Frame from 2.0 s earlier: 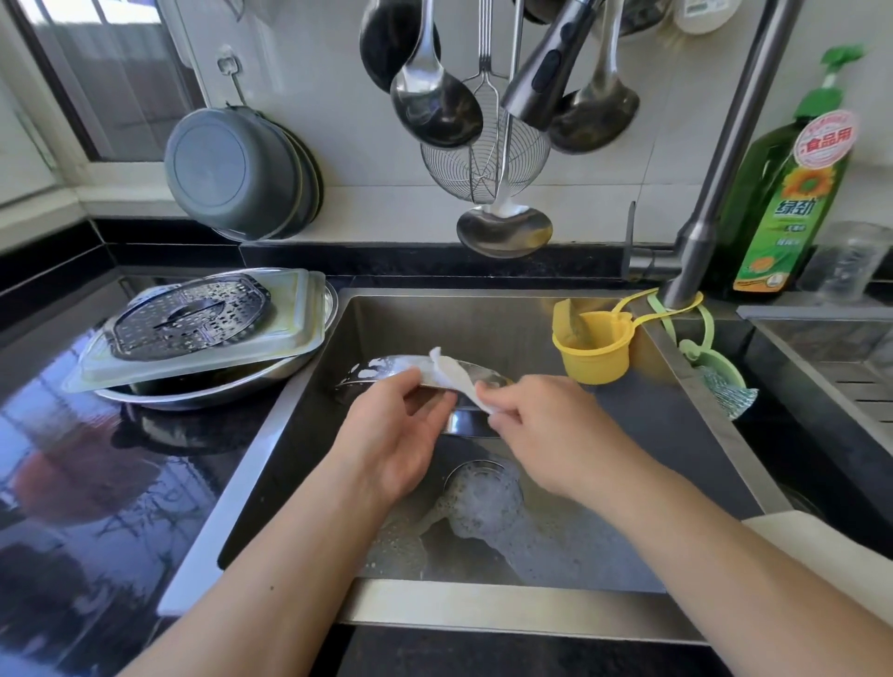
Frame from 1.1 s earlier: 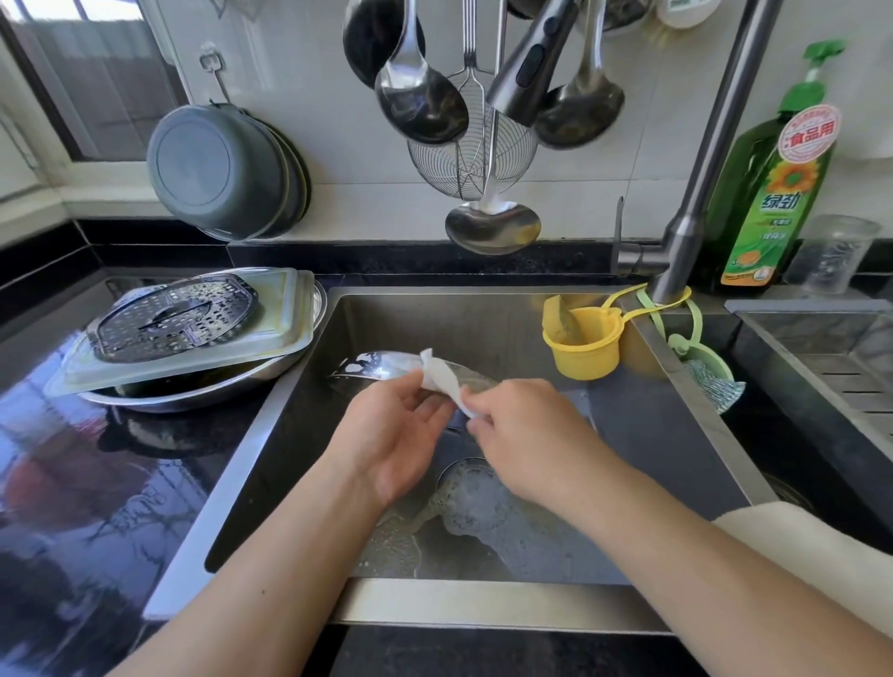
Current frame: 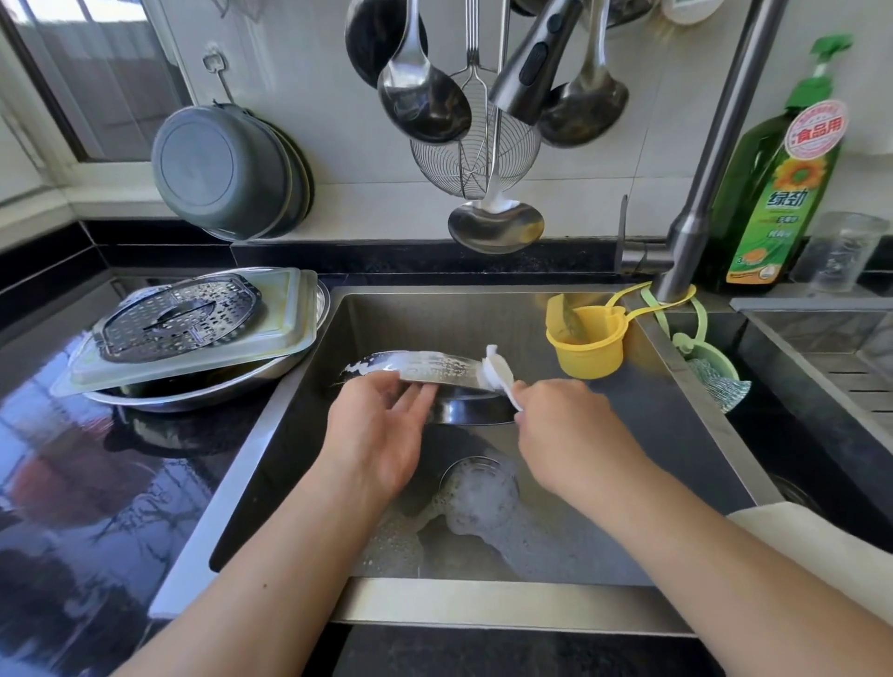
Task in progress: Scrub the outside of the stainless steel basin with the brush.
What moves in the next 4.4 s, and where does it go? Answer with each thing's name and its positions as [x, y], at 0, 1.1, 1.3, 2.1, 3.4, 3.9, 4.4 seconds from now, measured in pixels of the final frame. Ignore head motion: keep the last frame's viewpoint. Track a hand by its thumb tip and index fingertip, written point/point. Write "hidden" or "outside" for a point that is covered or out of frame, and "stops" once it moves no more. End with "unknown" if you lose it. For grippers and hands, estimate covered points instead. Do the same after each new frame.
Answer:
stainless steel basin: [433, 387] [425, 473] [411, 456] [463, 401] [435, 387] [420, 384] [425, 383]
white dish brush: [502, 377] [470, 401] [453, 379] [470, 390] [496, 396] [449, 387] [469, 380]
left hand: [409, 380]/[420, 366] [452, 392]/[445, 372] [420, 382]/[401, 342] [453, 432]/[462, 384] [413, 383]/[438, 378] [431, 399]/[458, 388] [415, 384]/[443, 378]
right hand: [521, 408]/[517, 385] [494, 422]/[491, 441] [477, 405]/[456, 385] [506, 407]/[469, 370] [530, 410]/[496, 388] [476, 409]/[452, 384] [502, 398]/[477, 374]

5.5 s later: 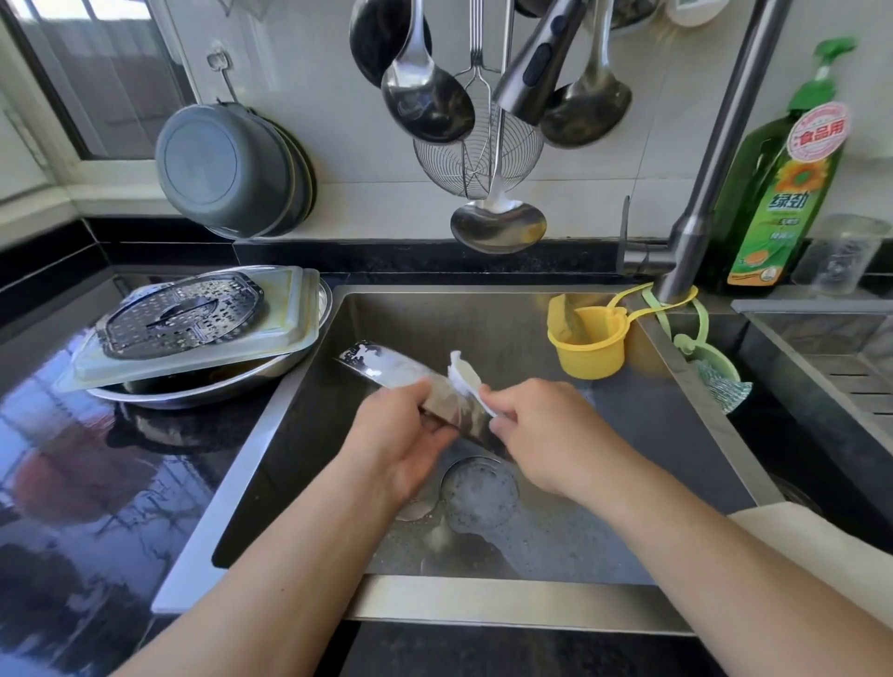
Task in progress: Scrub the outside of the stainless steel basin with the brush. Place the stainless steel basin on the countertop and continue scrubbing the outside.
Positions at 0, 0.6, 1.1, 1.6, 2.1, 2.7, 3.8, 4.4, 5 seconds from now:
stainless steel basin: [430, 396] [437, 387] [427, 386] [429, 394] [429, 397] [429, 373] [413, 428] [314, 425] [326, 447]
white dish brush: [472, 387] [504, 391] [494, 417] [507, 421] [533, 423] [479, 368] [601, 437] [439, 607] [556, 384]
left hand: [439, 390]/[458, 386] [405, 371]/[433, 370] [408, 379]/[428, 369] [395, 394]/[399, 385] [384, 408]/[388, 381] [358, 398]/[363, 378] [278, 493]/[285, 491] [138, 548]/[184, 466] [157, 516]/[219, 482]
right hand: [494, 413]/[468, 384] [534, 413]/[502, 383] [524, 424]/[486, 402] [541, 440]/[518, 427] [552, 443]/[566, 465] [506, 396]/[512, 434] [659, 495]/[688, 578] [525, 660]/outside [623, 446]/[662, 538]

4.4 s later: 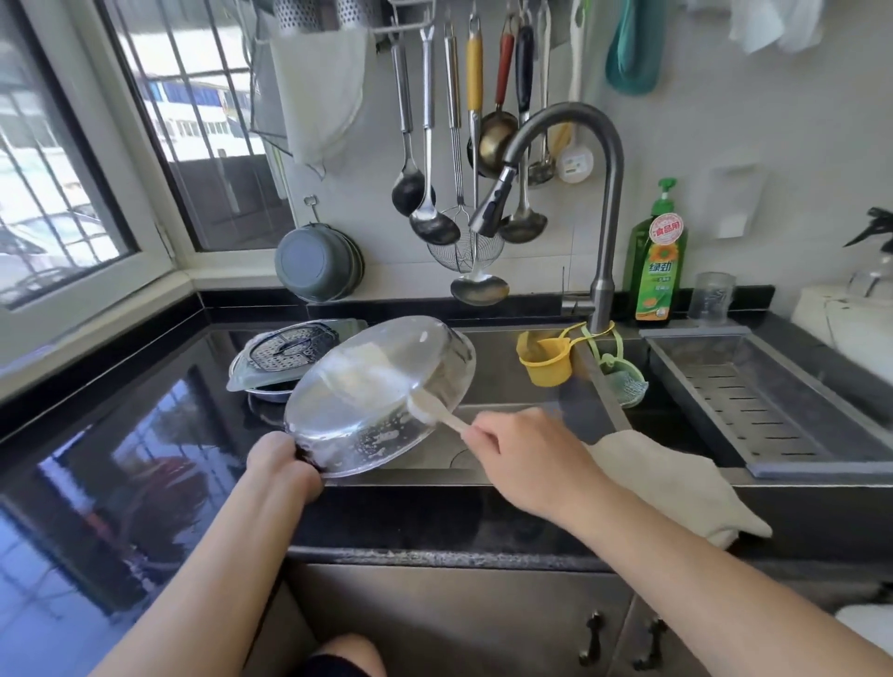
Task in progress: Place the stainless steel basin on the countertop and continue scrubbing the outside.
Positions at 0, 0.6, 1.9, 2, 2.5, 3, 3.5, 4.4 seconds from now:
stainless steel basin: [380, 395] [385, 407] [385, 428] [390, 425] [389, 392] [399, 374] [384, 448] [362, 482]
white dish brush: [440, 413] [484, 354] [475, 455] [452, 471] [484, 407] [470, 396] [497, 450] [461, 435]
left hand: [304, 445]/[315, 416] [309, 434]/[332, 424] [302, 441]/[321, 428] [305, 440]/[323, 426] [322, 442]/[338, 412] [339, 427]/[346, 408] [304, 439]/[329, 446] [323, 421]/[317, 400]
right hand: [465, 426]/[487, 461] [509, 375]/[528, 412] [489, 478]/[501, 517] [471, 498]/[485, 538] [487, 436]/[474, 461] [468, 424]/[462, 446] [521, 470]/[528, 496] [489, 470]/[477, 481]

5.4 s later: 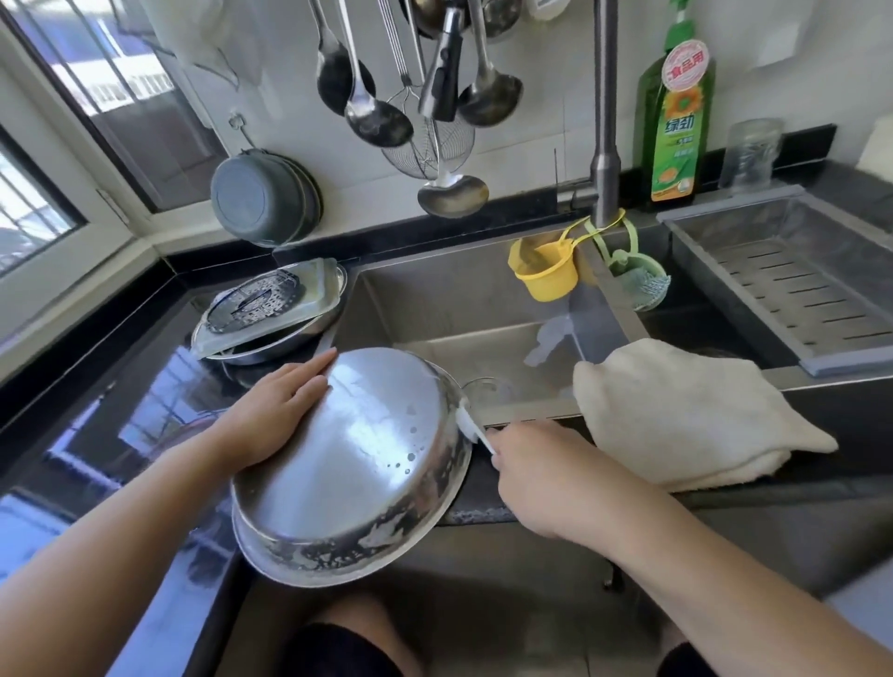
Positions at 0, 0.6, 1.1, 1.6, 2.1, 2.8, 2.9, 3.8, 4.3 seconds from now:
stainless steel basin: [353, 465] [396, 425] [377, 415] stops
white dish brush: [473, 429] [452, 407] [449, 375] [418, 418] [404, 435] [423, 401] [397, 434] [384, 456] [352, 460]
left hand: [323, 376]/[334, 348] [307, 364]/[318, 381] [286, 479]/[277, 425] [288, 480]/[264, 427] [277, 471]/[270, 435] [263, 480]/[271, 460] [262, 479]/[272, 458] [263, 475]/[267, 451] [262, 477]/[265, 468]
right hand: [519, 472]/[519, 486] [487, 422]/[433, 402] [483, 372]/[444, 357] [448, 415]/[418, 403] [440, 430]/[401, 425] [454, 404]/[432, 398] [436, 438]/[407, 428] [415, 472]/[384, 434] [382, 479]/[348, 442]

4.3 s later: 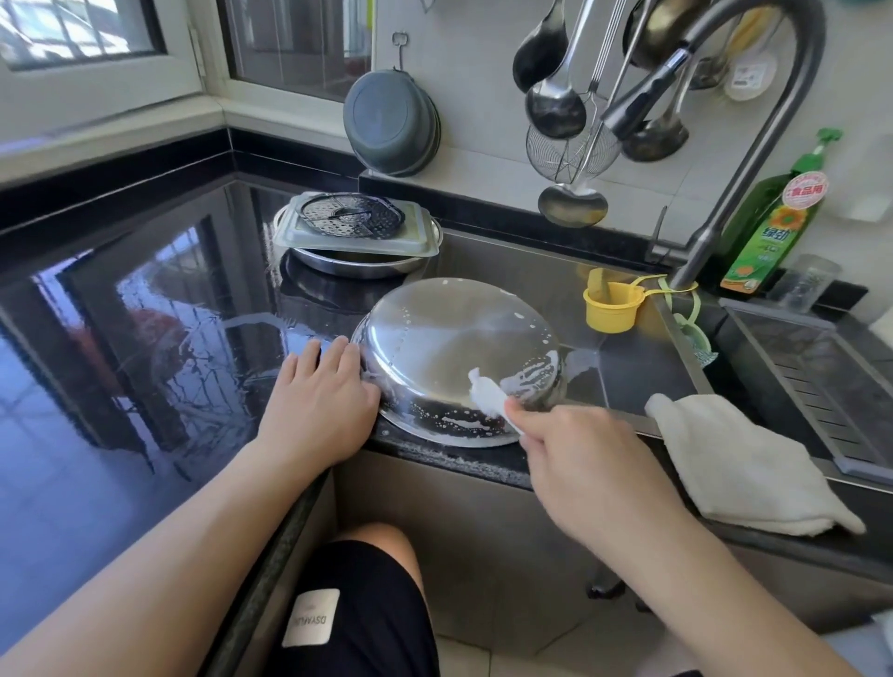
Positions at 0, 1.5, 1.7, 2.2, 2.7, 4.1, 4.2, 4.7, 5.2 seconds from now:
white dish brush: [495, 401] [452, 419] [513, 392] [475, 388] [433, 373] [348, 322] [359, 340] [383, 355] [397, 346]
left hand: [356, 385]/[344, 378] [363, 382]/[352, 363] [365, 382]/[351, 361] [362, 385]/[347, 367] [363, 381]/[351, 362] [364, 370]/[314, 331] [363, 371]/[311, 332] [367, 370]/[320, 326] [373, 375]/[350, 331]
right hand: [525, 427]/[491, 383] [518, 459]/[470, 421] [546, 416]/[508, 387] [509, 386]/[475, 374] [467, 380]/[432, 362] [365, 296]/[358, 302] [377, 310]/[366, 327] [410, 350]/[379, 351] [429, 343]/[400, 337]

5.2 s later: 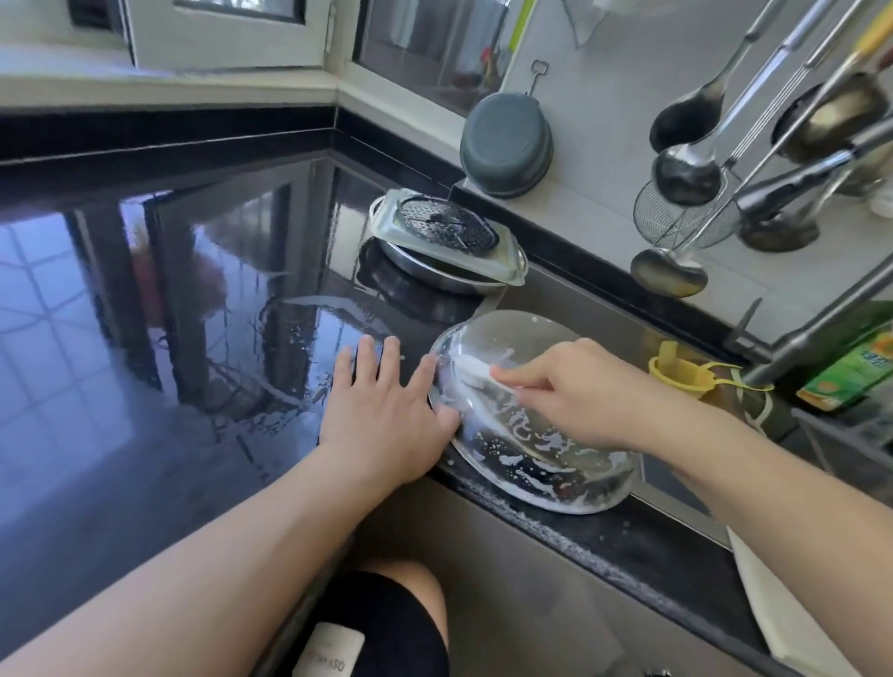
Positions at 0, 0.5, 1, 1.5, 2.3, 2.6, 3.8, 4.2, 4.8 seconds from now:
white dish brush: [483, 373] [491, 310] [488, 309] [549, 311] [507, 322] [498, 325] [535, 342] [527, 344] [501, 368]
right hand: [519, 381]/[487, 364] [512, 320]/[486, 306] [514, 304]/[496, 305] [575, 317]/[560, 319] [540, 331]/[518, 325] [530, 339]/[506, 325] [569, 360]/[543, 349] [559, 356]/[533, 348] [543, 376]/[517, 363]

